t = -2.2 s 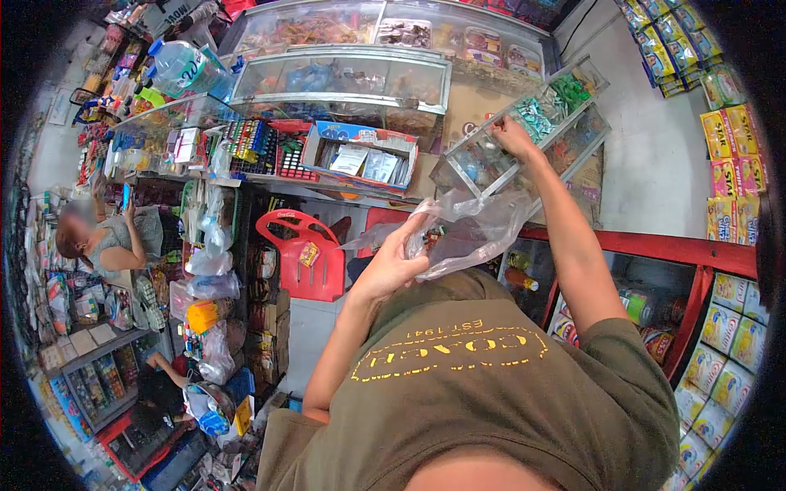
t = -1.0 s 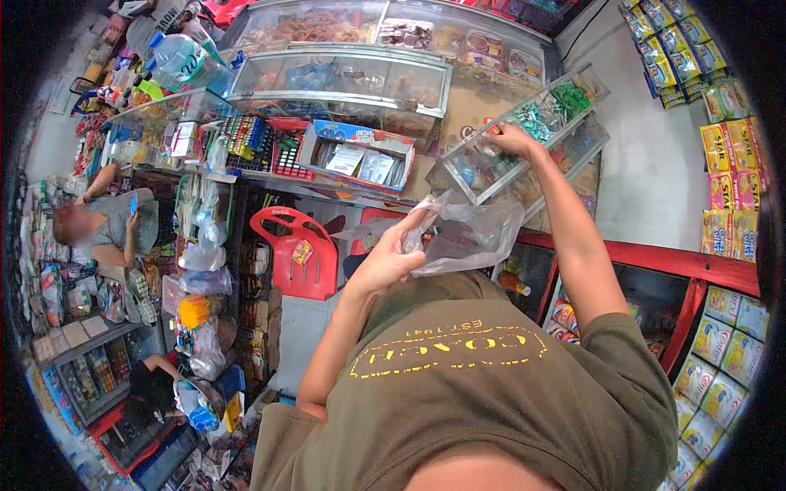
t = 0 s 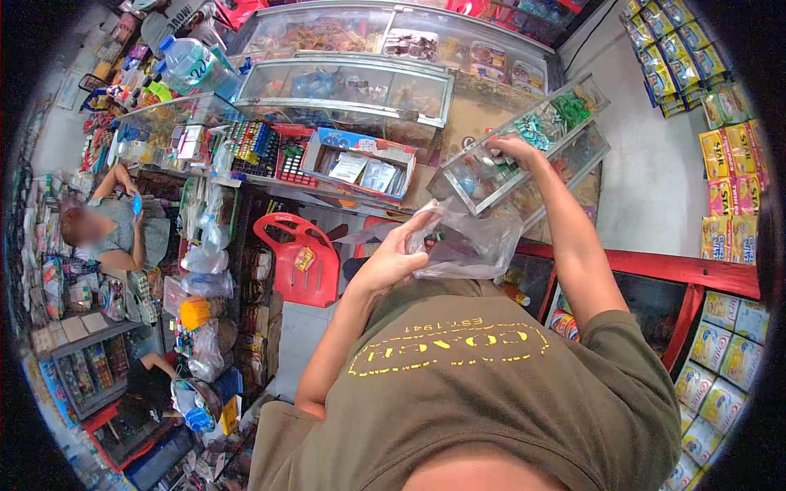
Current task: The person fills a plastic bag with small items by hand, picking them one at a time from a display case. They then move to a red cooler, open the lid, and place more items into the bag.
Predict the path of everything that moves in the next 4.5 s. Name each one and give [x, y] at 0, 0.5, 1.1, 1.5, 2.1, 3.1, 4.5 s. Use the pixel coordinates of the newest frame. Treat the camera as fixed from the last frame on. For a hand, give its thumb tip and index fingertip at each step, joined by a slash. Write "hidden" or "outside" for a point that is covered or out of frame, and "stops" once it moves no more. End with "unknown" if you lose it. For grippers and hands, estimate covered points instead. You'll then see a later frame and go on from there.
clear plastic bag: [467, 242] [464, 242] [462, 239] [466, 238] [447, 239] [391, 301] [404, 276]
left hand: [423, 259]/[434, 202] [421, 260]/[433, 205] [421, 257]/[435, 204] [427, 251]/[443, 202] [402, 258]/[403, 205] [385, 340]/[340, 262] [387, 304]/[358, 233]

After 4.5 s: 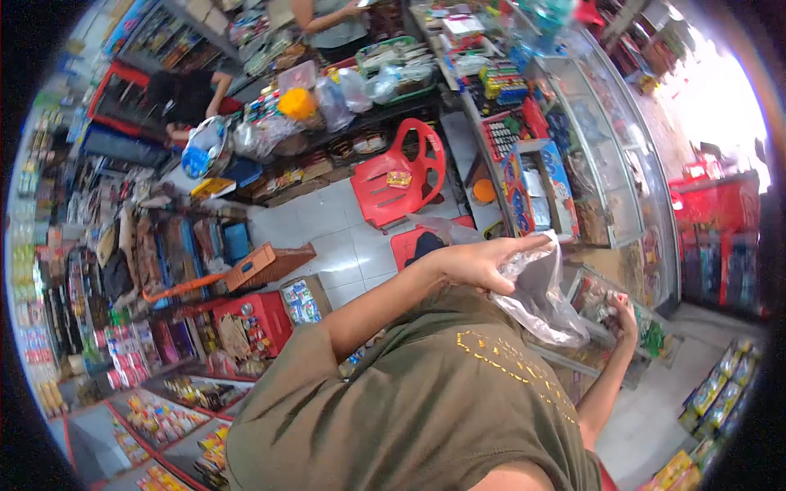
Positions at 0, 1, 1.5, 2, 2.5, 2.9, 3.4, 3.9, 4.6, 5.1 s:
clear plastic bag: [537, 292] [506, 249] [463, 242] [480, 244] [479, 243] [474, 244] [468, 242] [470, 237] [480, 238] [499, 252]
handful of small red- and green-capped bottles: [612, 308] [524, 248] [478, 263] [469, 259] [463, 257] [465, 253] [466, 231] [468, 229] [470, 226] [489, 233]
left hand: [508, 292]/[546, 235] [484, 263]/[510, 197] [450, 278]/[466, 213] [457, 266]/[469, 213] [455, 260]/[465, 206] [447, 258]/[456, 209] [446, 252]/[456, 206] [442, 247]/[450, 202] [443, 250]/[457, 203] [458, 253]/[466, 211]
right hand: [611, 298]/[613, 294] [523, 282]/[517, 235] [488, 278]/[474, 246] [457, 254]/[453, 248] [464, 252]/[462, 246] [474, 252]/[467, 240] [491, 278]/[482, 264] [478, 280]/[470, 264] [526, 269]/[515, 259] [620, 314]/[620, 314]

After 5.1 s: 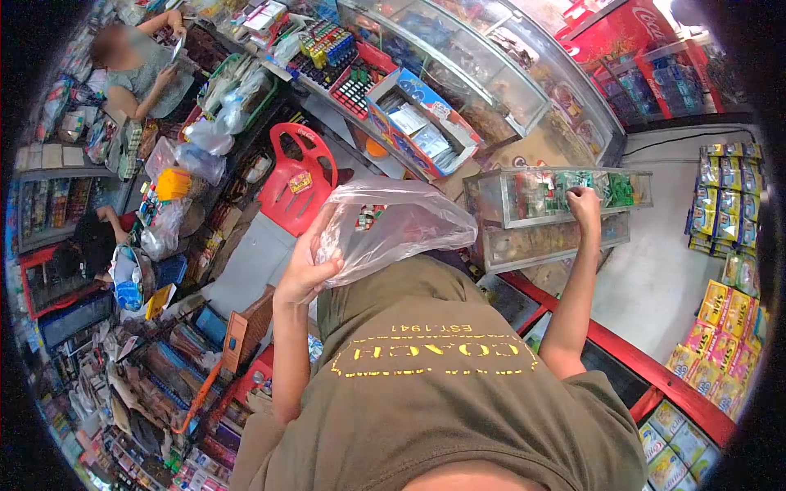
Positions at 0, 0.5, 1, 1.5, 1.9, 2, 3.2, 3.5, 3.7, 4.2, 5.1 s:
clear plastic bag: [391, 228] [401, 232] [388, 236] [346, 252] [312, 270] [313, 267] [381, 255] [428, 251] [459, 249] [489, 246] [496, 236]
handful of small red- and green-capped bottles: [368, 217] [379, 220] [359, 229] [321, 250] [288, 276] [288, 271] [348, 246] [402, 235] [435, 232] [474, 230] [479, 216]
left hand: [344, 263]/[338, 206] [354, 266]/[347, 209] [348, 265]/[344, 206] [318, 288]/[304, 212] [288, 322]/[268, 236] [290, 317]/[265, 238] [332, 294]/[324, 209] [369, 279]/[366, 193] [398, 274]/[401, 189] [435, 267]/[447, 189] [452, 248]/[463, 175]
right hand: [570, 192]/[571, 191] [546, 186]/[553, 175] [536, 188]/[542, 171] [541, 177]/[549, 176] [539, 184]/[538, 176] [537, 185]/[533, 177] [540, 200]/[532, 180] [541, 203]/[533, 177] [544, 204]/[539, 182] [545, 205]/[534, 183] [546, 209]/[543, 173]

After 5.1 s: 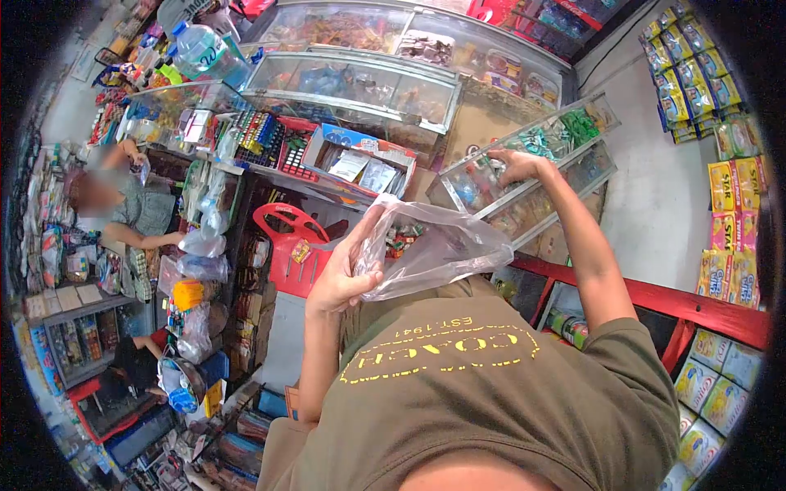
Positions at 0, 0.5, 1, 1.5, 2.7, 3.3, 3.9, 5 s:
clear plastic bag: [427, 248] [431, 247] [429, 245] [424, 247] [406, 260] [395, 262] [398, 256] [408, 253]
handful of small green-capped bottles: [497, 167] [503, 168] [509, 161] [502, 169] [395, 243] [371, 252] [370, 245] hidden
left hand: [382, 278]/[379, 207] [387, 272]/[388, 207] [385, 267]/[385, 204] [378, 268]/[378, 203] [364, 290]/[366, 219] [354, 295]/[352, 229] [361, 286]/[363, 225] [371, 279]/[378, 217]
right hand: [505, 187]/[489, 153] [506, 185]/[492, 155] [511, 175]/[505, 146] [490, 181]/[505, 148] [410, 261]/[394, 229] [502, 165]/[508, 158] [484, 170]/[487, 157] [496, 173]/[491, 158]

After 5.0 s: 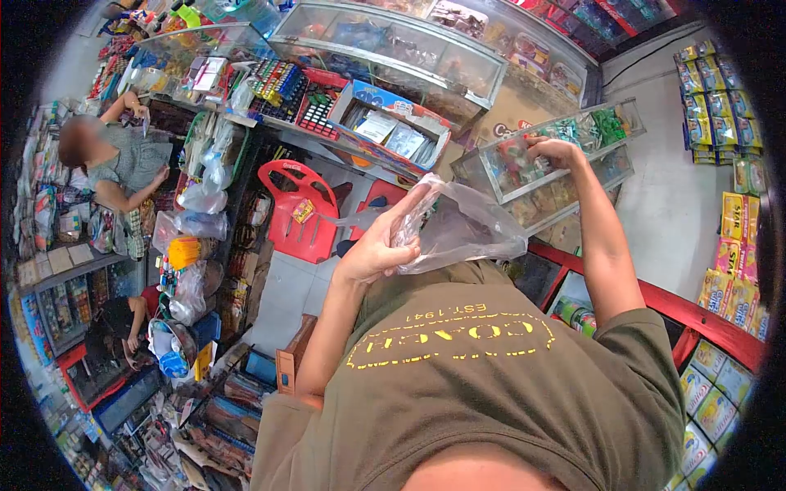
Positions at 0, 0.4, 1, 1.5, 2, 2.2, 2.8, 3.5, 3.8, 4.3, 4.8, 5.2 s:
clear plastic bag: [457, 227] [460, 226] [470, 230] [467, 233] [466, 228] [465, 226] [459, 227] [422, 297] [389, 303] [331, 285] [349, 261] [396, 266]
handful of small green-capped bottles: hidden hidden hidden hidden [534, 160] [539, 158] [549, 172] hidden hidden hidden hidden [370, 252]
left hand: [417, 251]/[425, 185] [425, 250]/[431, 188] [435, 249]/[441, 184] [431, 255]/[439, 189] [438, 249]/[443, 189] [436, 248]/[442, 189] [433, 246]/[430, 180] [404, 329]/[376, 256] [368, 322]/[354, 243] [324, 311]/[318, 240] [333, 292]/[337, 225] [365, 296]/[370, 225]
right hand: [530, 157]/[524, 141] [525, 156]/[523, 153] [518, 148]/[519, 155] [531, 154]/[517, 144] [541, 172]/[519, 144] [545, 168]/[523, 142] [559, 199]/[544, 142] [421, 246]/[413, 228] [428, 256]/[412, 238] [404, 256]/[393, 243] [412, 257]/[408, 237] [547, 150]/[547, 151]

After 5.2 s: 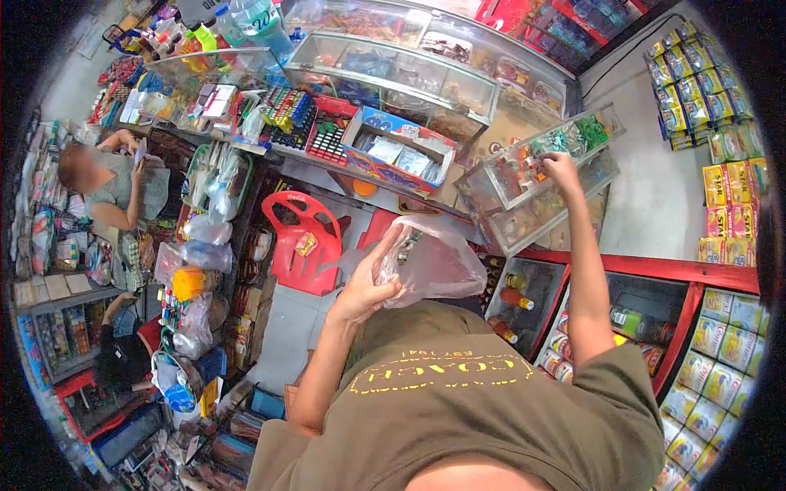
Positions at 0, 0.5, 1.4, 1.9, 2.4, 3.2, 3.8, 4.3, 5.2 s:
clear plastic bag: [430, 260] [451, 263] [450, 239] [453, 241] [455, 233] [459, 231] hidden hidden [485, 253]
handful of small green-capped bottles: [405, 249] [431, 252] [426, 229] [432, 228] [434, 222] hidden hidden hidden hidden
left hand: [407, 287]/[400, 228] [428, 286]/[413, 228] [430, 265]/[417, 211] [432, 259]/[418, 211] [439, 253]/[425, 205] [442, 248]/[428, 199] unknown
right hand: [541, 158]/[541, 159] [523, 153]/[525, 162] [529, 156]/[521, 150] [509, 155]/[510, 153] [514, 149]/[511, 152] [509, 157]/[512, 159] [513, 158]/[510, 155] [512, 163]/[512, 163] [521, 164]/[509, 162]

